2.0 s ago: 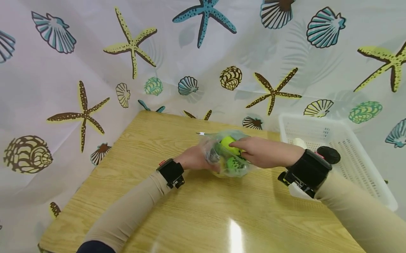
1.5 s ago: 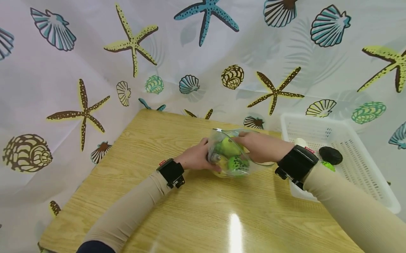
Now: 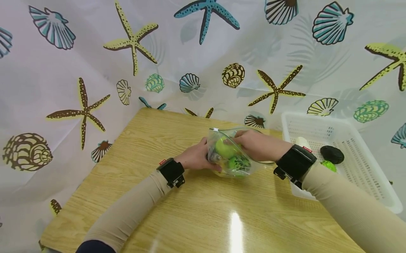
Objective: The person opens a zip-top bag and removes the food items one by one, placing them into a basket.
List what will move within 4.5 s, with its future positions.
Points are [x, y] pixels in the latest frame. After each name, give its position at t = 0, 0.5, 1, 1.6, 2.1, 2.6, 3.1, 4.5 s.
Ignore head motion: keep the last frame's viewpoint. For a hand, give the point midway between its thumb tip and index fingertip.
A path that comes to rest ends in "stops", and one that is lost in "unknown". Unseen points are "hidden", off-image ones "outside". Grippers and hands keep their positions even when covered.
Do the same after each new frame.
green pear: [226, 147] [227, 147] [227, 147] [257, 142] [302, 139] [323, 146] [321, 157] [327, 159]
long dark eggplant: [215, 157] [215, 157] [215, 157] [215, 157] [215, 157] [215, 157] [215, 157] [213, 149]
right hand: [230, 144] [231, 151] [231, 145] [263, 138] [307, 136] [322, 139] [320, 151] [248, 146]

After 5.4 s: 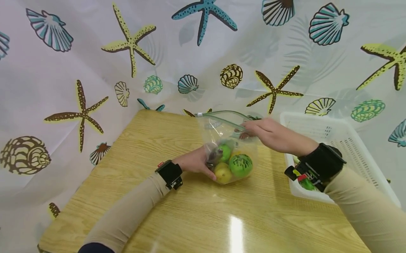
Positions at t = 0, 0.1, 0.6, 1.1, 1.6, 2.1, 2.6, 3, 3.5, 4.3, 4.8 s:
clear zip-top bag: [229, 147] [229, 148] [229, 151] [223, 154] [223, 153] [226, 151] stops
long dark eggplant: [215, 155] [216, 156] [217, 158] [218, 158] [222, 151] [250, 138] [312, 126] [327, 126] [315, 137] [315, 143] [315, 149]
right hand: [241, 129] [241, 128] [231, 151] [222, 159] [228, 144] [261, 133] [335, 115] [340, 120] [314, 135] [284, 143] [247, 138]

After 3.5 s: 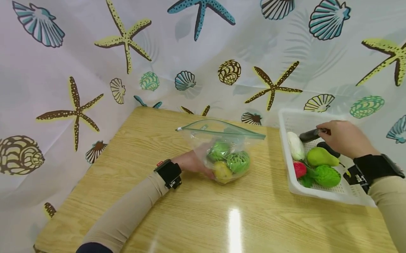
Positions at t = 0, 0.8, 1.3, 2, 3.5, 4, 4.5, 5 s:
clear zip-top bag: [225, 150] [227, 150] [226, 152] [223, 155] [233, 157] [232, 155] [236, 154] [236, 154]
long dark eggplant: [314, 134] [313, 141] [312, 148] stops
round green artichoke: [238, 162] [238, 162] [238, 162] [238, 162] [239, 165] [243, 150] [283, 138] [317, 171]
left hand: [217, 154] [220, 156] [224, 159] [223, 162] [219, 156] [219, 159] stops
right hand: [313, 132] [282, 141] [245, 136] [230, 146] [247, 166] [240, 149] [278, 137] [309, 164]

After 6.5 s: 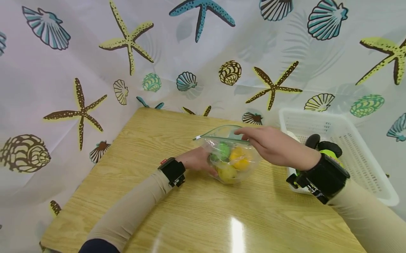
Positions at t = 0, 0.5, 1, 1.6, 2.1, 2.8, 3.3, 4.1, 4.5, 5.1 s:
clear zip-top bag: [232, 153] [232, 156] [232, 160] [231, 161] [232, 162] [233, 163] [234, 158] [239, 157] stops
yellow potato: [227, 172] [227, 172] [227, 172] [227, 172] [228, 173] [230, 171] [239, 162] [293, 136] [319, 144] [315, 159]
right hand: [240, 136] [237, 155] [232, 169] [234, 168] [233, 169] [233, 170] [232, 164] [292, 138] [312, 144] [310, 156]

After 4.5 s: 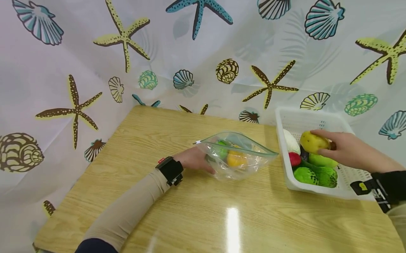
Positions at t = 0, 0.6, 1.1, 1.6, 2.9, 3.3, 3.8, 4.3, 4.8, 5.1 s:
yellow potato: [315, 143] [311, 157] [307, 157] stops
yellow bell pepper: [237, 159] [237, 159] [237, 159] [237, 159] [232, 157] [230, 158] [231, 158] [231, 160] [224, 158] [227, 161]
green vegetable: [220, 150] [220, 150] [220, 150] [219, 151] [218, 152] [218, 154] [217, 155] stops
right hand: [308, 143] [306, 154] [277, 146] [242, 148] [241, 156] [238, 155] [239, 152] [235, 153] [229, 149] [229, 149]

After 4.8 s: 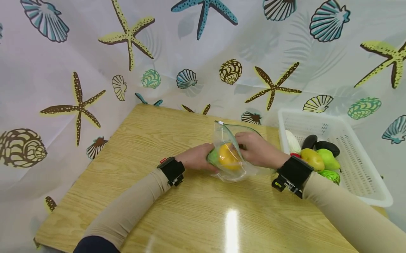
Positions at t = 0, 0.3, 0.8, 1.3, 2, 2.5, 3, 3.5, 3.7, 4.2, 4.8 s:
clear zip-top bag: [234, 153] [238, 157] [238, 161] [238, 163] [236, 159] [242, 159] [241, 157] [240, 157] [239, 157] [239, 158] [235, 158]
yellow bell pepper: [230, 157] [232, 160] [233, 170] [234, 171] [233, 160] [253, 142] [298, 122] [314, 132] [312, 136] [303, 132] [306, 131]
right hand: [231, 149] [232, 150] [230, 164] [231, 164] [235, 157] [252, 140] [297, 120] [315, 132] [314, 134] [302, 132] [246, 150]

